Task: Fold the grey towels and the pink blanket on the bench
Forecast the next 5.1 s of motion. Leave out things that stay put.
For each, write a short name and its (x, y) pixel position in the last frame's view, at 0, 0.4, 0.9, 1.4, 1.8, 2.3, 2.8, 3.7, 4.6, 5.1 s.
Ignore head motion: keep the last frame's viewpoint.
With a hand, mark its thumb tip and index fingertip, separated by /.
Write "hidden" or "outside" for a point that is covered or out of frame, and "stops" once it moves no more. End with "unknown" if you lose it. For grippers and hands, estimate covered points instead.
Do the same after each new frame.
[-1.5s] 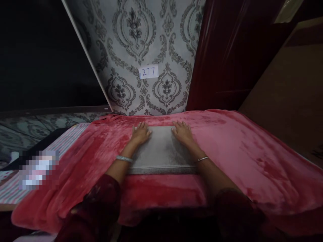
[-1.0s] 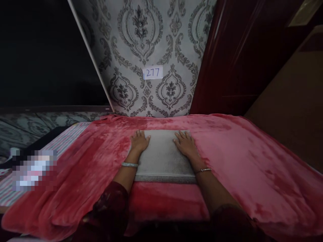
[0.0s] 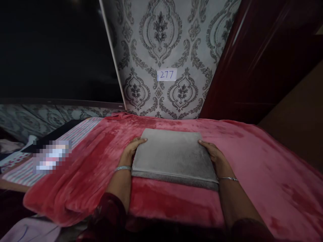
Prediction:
folded grey towel: (173, 157) (171, 155) (172, 142) (169, 171) (169, 168) (170, 163) (170, 163) (170, 162) (181, 189) (205, 159)
left hand: (148, 142)/(146, 143) (148, 141)/(148, 138) (130, 136)/(129, 131) (132, 156)/(131, 151) (141, 150)/(135, 136) (154, 143)/(152, 132) (162, 150)/(156, 139) (140, 165)/(141, 159) unknown

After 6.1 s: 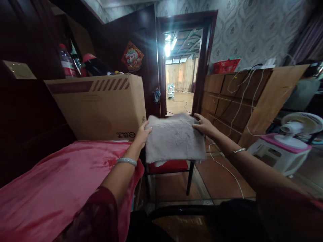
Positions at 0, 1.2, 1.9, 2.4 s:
folded grey towel: (175, 138) (182, 144) stops
left hand: (151, 128)/(149, 120) (170, 146)/(167, 124) (113, 212)/(111, 182) unknown
right hand: (191, 124)/(190, 115) (178, 140)/(174, 122) (182, 141)/(177, 126) (106, 201)/(100, 188)

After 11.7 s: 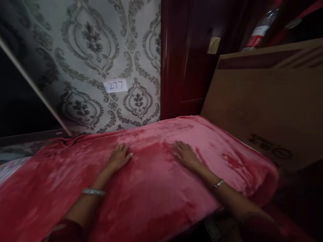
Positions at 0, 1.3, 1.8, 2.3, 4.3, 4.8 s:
pink plush blanket: (144, 178) (144, 178) (145, 170) (145, 163) (146, 158) (143, 162)
right hand: (174, 153)/(173, 145) (197, 121)/(197, 121) unknown

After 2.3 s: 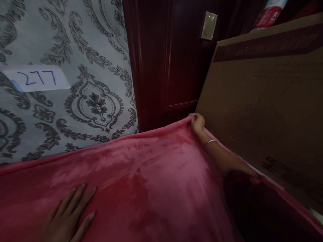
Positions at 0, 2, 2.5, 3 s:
pink plush blanket: (119, 195) (111, 199) (109, 204) (99, 204)
left hand: (90, 212)/(93, 191) (94, 207)/(96, 188) (93, 209)/(94, 192) outside/(128, 228)
right hand: (192, 120)/(189, 117) (294, 184)/(287, 177) (281, 186)/(276, 182) (255, 171)/(255, 170)

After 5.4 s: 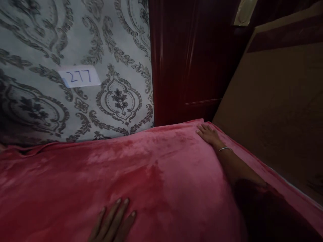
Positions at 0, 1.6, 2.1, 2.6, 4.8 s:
pink plush blanket: (131, 192) (131, 192) (131, 192) (131, 192) (120, 186)
right hand: (196, 131)/(196, 126) outside/(220, 233) outside (127, 236)/(127, 206) outside

